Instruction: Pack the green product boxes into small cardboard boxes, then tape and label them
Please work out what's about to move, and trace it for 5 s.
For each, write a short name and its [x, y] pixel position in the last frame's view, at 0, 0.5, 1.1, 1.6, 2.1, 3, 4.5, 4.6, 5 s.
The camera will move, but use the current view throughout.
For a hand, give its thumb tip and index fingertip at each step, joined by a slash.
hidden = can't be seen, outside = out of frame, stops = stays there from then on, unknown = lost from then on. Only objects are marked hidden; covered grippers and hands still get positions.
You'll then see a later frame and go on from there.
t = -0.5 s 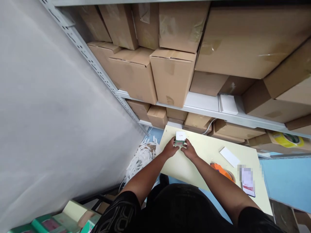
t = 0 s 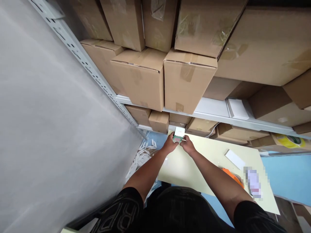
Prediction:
right hand: [181, 143]/[182, 137] [181, 144]/[182, 139] [199, 163]/[198, 157] [209, 189]/[205, 185] unknown

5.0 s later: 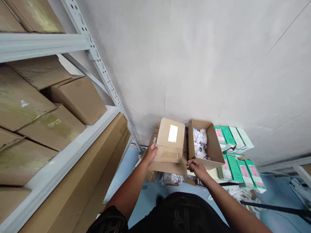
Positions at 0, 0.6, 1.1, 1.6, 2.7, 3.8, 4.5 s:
small brown cardboard box with white labels: [170, 140] [200, 147] [297, 178] outside outside outside outside
left hand: [161, 146]/[161, 142] [179, 149]/[180, 145] [287, 189]/[275, 176] outside outside outside outside
right hand: [188, 163]/[188, 164] [231, 153]/[227, 149] outside outside outside outside outside

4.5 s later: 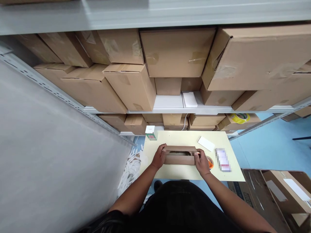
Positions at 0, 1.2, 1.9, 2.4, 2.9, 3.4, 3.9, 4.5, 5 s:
small brown cardboard box with white labels: [180, 155] [182, 155] [179, 160] [176, 164] [177, 162] [179, 162] [182, 163] stops
orange and blue tape dispenser: [209, 162] [203, 161] [188, 152] [177, 153] [176, 152] [176, 153] [181, 155] stops
left hand: [166, 150]/[166, 146] [173, 155]/[175, 148] [174, 156]/[177, 155] [162, 147]/[168, 151] [166, 147]/[167, 150] [161, 151]/[163, 154] [162, 153]/[165, 155] [160, 154]/[163, 156] [164, 157]/[164, 147]
right hand: [195, 153]/[195, 150] [203, 168]/[205, 166] [190, 154]/[194, 158] [176, 153]/[184, 157] [174, 151]/[183, 155] [172, 152]/[181, 155] [175, 153]/[185, 155] stops

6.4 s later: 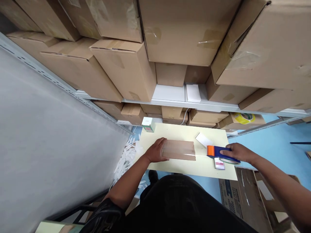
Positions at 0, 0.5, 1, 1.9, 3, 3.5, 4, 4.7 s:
small brown cardboard box with white labels: [178, 150] [179, 150] [177, 151] [178, 153] [174, 154] [176, 156] [176, 151] outside
orange and blue tape dispenser: [222, 153] [206, 152] [206, 164] [199, 151] [202, 152] stops
left hand: [168, 161]/[167, 139] [169, 161]/[168, 139] [167, 161]/[167, 139] [165, 154]/[162, 141] [160, 145]/[162, 149] [161, 158]/[159, 156] [160, 158]/[157, 152] outside
right hand: [220, 152]/[228, 157] [201, 150]/[209, 152] [201, 155]/[205, 164] [199, 154]/[199, 150] [192, 147]/[188, 151] [190, 157]/[190, 156] unknown

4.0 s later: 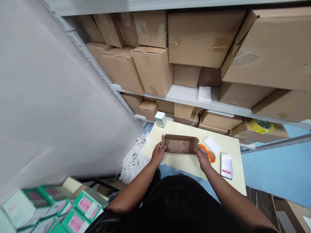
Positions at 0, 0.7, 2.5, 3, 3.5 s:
small brown cardboard box with white labels: [180, 144] [131, 188] outside outside outside
left hand: [164, 146]/[163, 142] outside/[101, 218] outside unknown

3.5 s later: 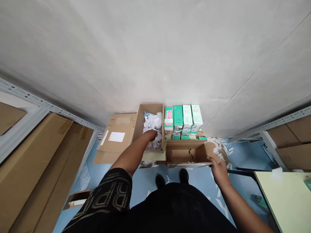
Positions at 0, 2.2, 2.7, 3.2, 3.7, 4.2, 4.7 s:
green and white product box: [308, 185] [308, 185] [308, 185] outside [303, 167] outside outside
small brown cardboard box with white labels: [189, 153] outside outside outside stops
bunch of white paper scraps: hidden [287, 202] outside [306, 203] [306, 203] [306, 203] hidden
right hand: [208, 157]/[207, 155] outside unknown

